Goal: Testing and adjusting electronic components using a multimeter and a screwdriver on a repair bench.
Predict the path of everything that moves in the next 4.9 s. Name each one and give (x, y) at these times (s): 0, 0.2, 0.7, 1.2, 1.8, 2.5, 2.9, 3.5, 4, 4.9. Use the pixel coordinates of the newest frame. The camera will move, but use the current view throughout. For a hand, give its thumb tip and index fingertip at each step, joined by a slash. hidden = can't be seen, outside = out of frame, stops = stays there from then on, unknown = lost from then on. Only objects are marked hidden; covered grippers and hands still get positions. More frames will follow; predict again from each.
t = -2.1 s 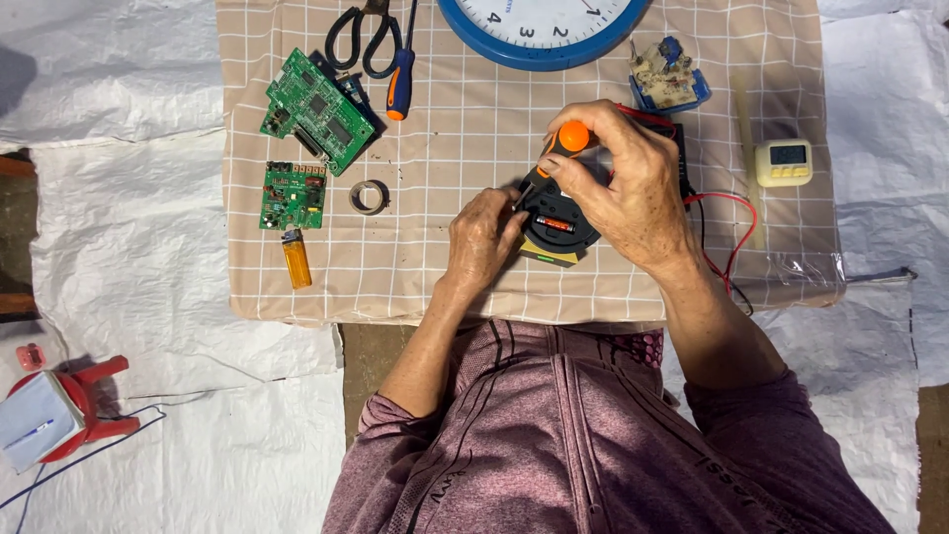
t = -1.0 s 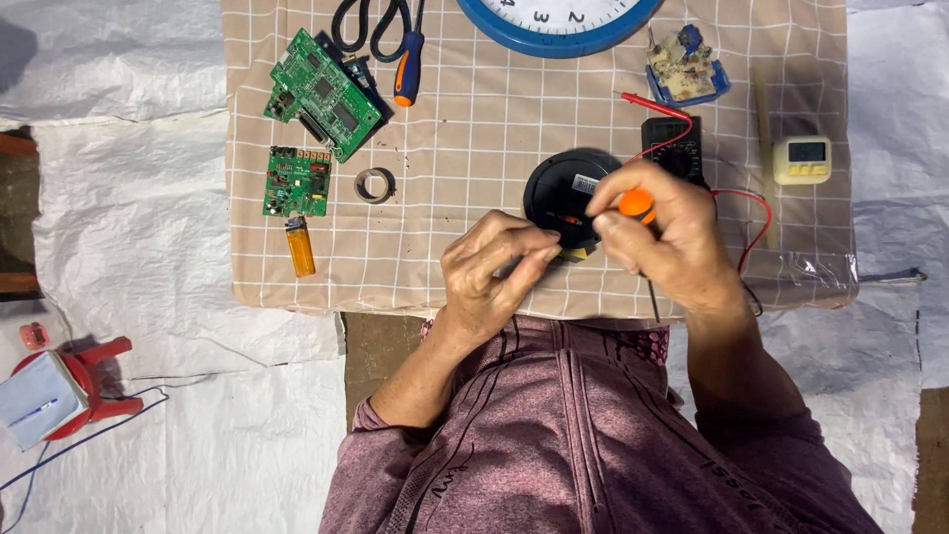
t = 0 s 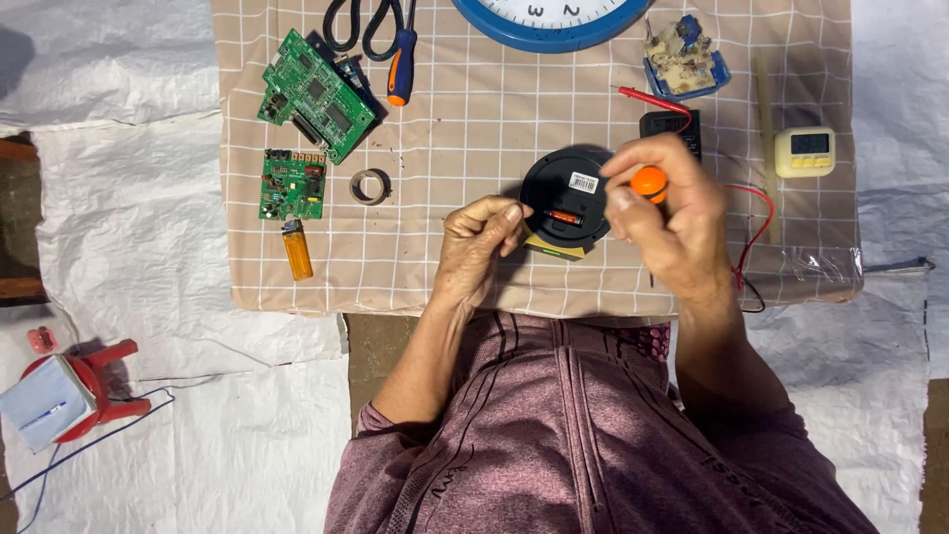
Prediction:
orange and black screwdriver: (648, 203) (637, 200) (672, 189) (697, 190) (634, 202) (610, 216) (625, 205) (645, 195) (609, 207) (613, 201)
left hand: (516, 207)/(522, 209) (492, 188)/(510, 188) (538, 192)/(551, 185) (565, 214)/(579, 205) (557, 202)/(566, 194) (568, 207)/(569, 177) (573, 207)/(573, 166) (589, 246)/(592, 161) (584, 234)/(583, 161) (588, 207)/(577, 206)
right hand: (617, 190)/(609, 169) (608, 188)/(600, 170) (640, 166)/(638, 148) (680, 163)/(679, 140) (602, 202)/(600, 184) (587, 210)/(581, 198) (596, 199)/(598, 189) (618, 190)/(618, 182) (594, 217)/(593, 206) (590, 207)/(593, 197)

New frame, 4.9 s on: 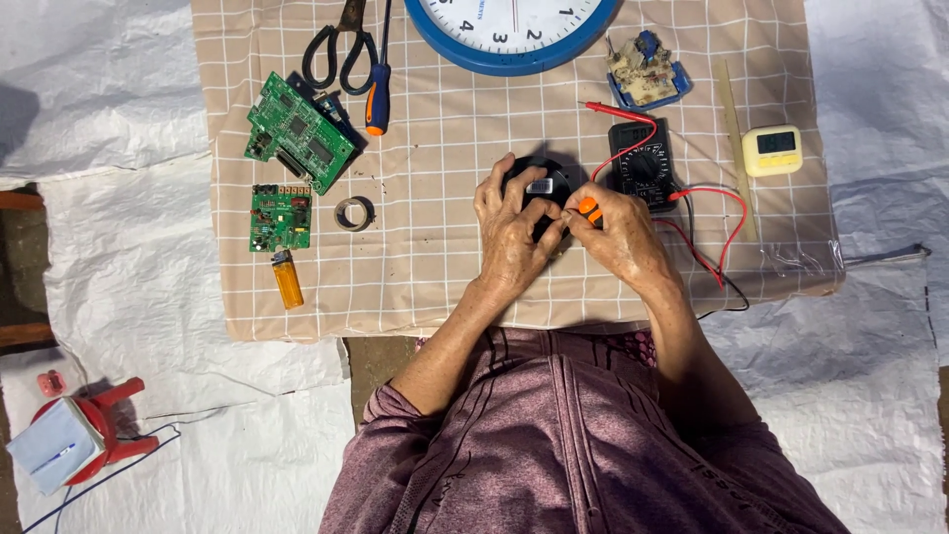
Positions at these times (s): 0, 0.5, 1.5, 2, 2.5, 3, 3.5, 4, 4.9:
orange and black screwdriver: (590, 212) (692, 212) (671, 202) (683, 202) (742, 227) (749, 237) (718, 223) (701, 199) (668, 174)
left hand: (567, 219)/(555, 220) (560, 233)/(555, 232) (571, 239)/(563, 240) (565, 249)/(563, 248) (568, 253)/(568, 253) (573, 258)/(570, 257) (556, 250)/(555, 252) (542, 232)/(542, 236) (545, 223)/(547, 224)
right hand: (569, 220)/(571, 210) (699, 169)/(710, 158) (694, 173)/(700, 158) (714, 174)/(721, 155) (829, 228)/(819, 188) (830, 253)/(834, 200) (781, 219)/(773, 167) (721, 193)/(761, 151) (686, 157)/(713, 137)

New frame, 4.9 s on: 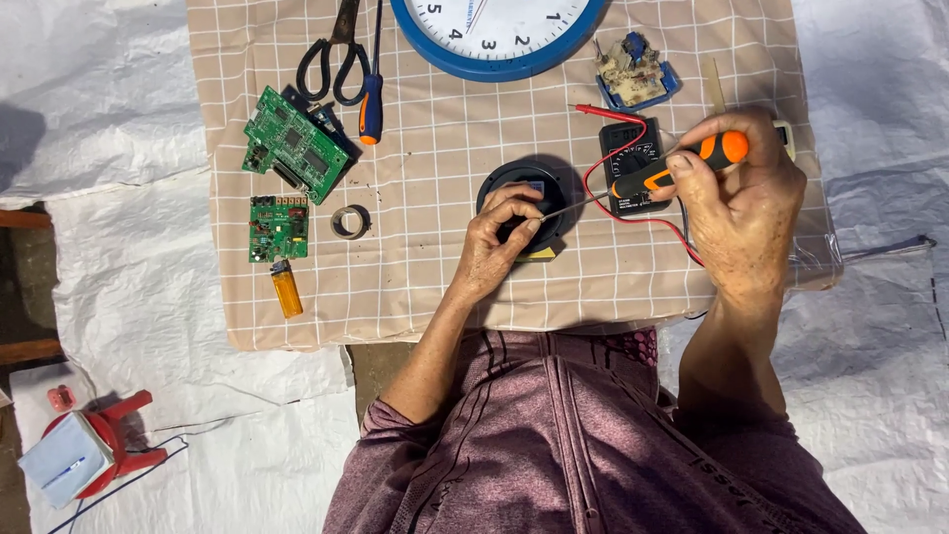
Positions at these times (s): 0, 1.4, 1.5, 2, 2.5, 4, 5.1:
orange and black screwdriver: (655, 175) (628, 182) (622, 185) (610, 188) (598, 190) (568, 194) (581, 181)
small round black clock: (522, 206) (523, 203) (524, 203) (523, 202) (524, 201) (508, 194) (515, 183)
left hand: (540, 227)/(542, 228) (529, 218)/(537, 205) (528, 217)/(537, 204) (532, 218)/(539, 205) (532, 217)/(540, 205) (581, 207)/(563, 189) (586, 205)/(579, 176)
right hand: (672, 158)/(697, 138) (628, 165)/(645, 153) (618, 168)/(635, 156) (598, 174)/(617, 161) (581, 188)/(595, 168) (564, 202)/(559, 168) (596, 196)/(582, 149)

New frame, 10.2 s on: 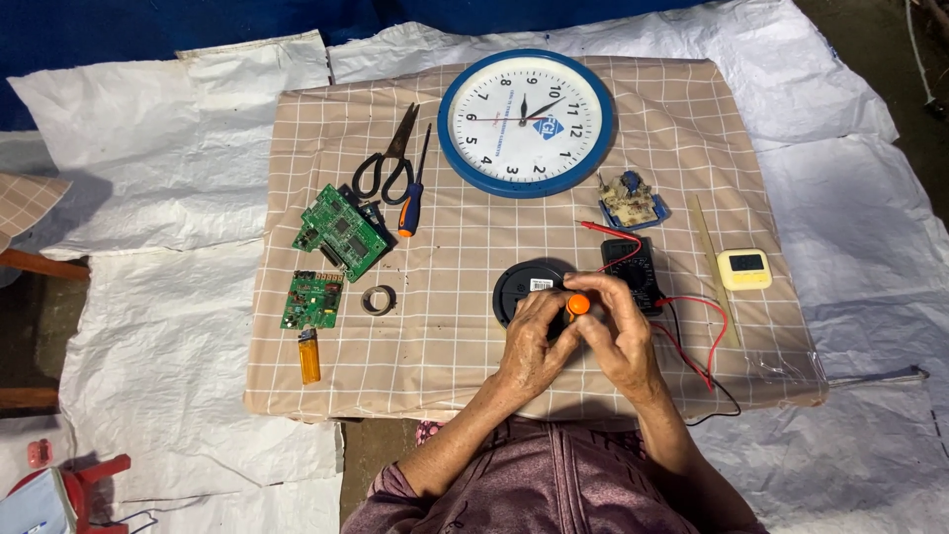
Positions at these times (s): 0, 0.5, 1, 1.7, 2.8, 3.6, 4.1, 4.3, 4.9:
orange and black screwdriver: (574, 309) (576, 308) (577, 305) (582, 305) (590, 299) (586, 305) (585, 306) (583, 307) (591, 298)
left hand: (583, 321)/(581, 301) (583, 323)/(578, 298) (582, 322)/(579, 297) (584, 324)/(581, 302) (542, 328)/(523, 291) (548, 351)/(511, 290) stops
right hand: (578, 314)/(574, 285) (580, 313)/(570, 290) (578, 308)/(581, 282) (583, 307)/(576, 283) (587, 306)/(589, 283) (581, 311)/(587, 284) (586, 314)/(575, 285) (586, 309)/(576, 299) (600, 301)/(593, 294)

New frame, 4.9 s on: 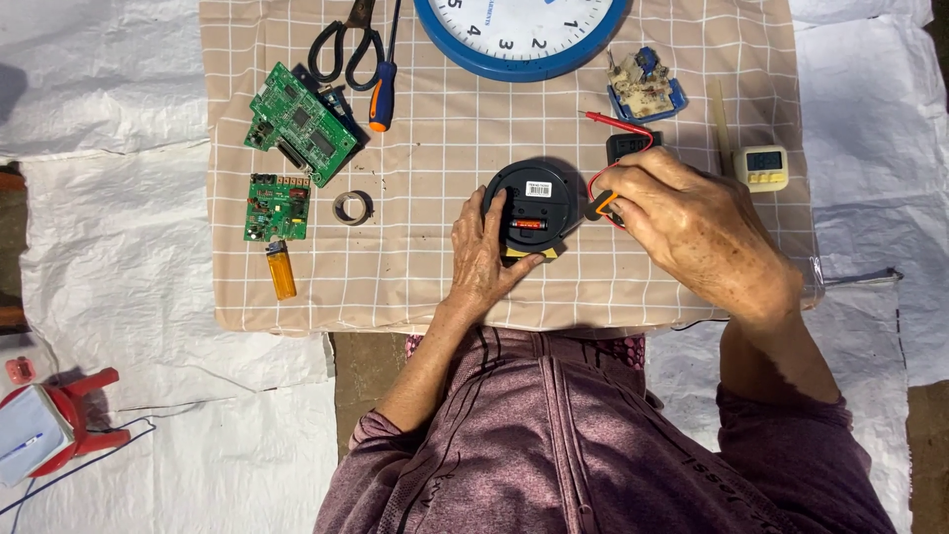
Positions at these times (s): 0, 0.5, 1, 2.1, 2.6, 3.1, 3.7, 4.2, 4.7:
orange and black screwdriver: (605, 203) (598, 216) (600, 215) (582, 219) (587, 219) (589, 216) stops
left hand: (545, 258)/(504, 193) (543, 259)/(508, 191) (549, 257)/(522, 192) (592, 226)/(586, 198) (596, 230)/(588, 208) (598, 232)/(593, 202) (596, 230)/(591, 197) (596, 231)/(593, 203) (580, 232)/(586, 205)
right hand: (615, 206)/(607, 198) (593, 221)/(596, 202) (595, 217)/(609, 203) (580, 228)/(581, 199) (600, 220)/(578, 197) (591, 219)/(593, 191) (593, 217)/(587, 190) (596, 216)/(602, 181) (601, 211)/(587, 183)

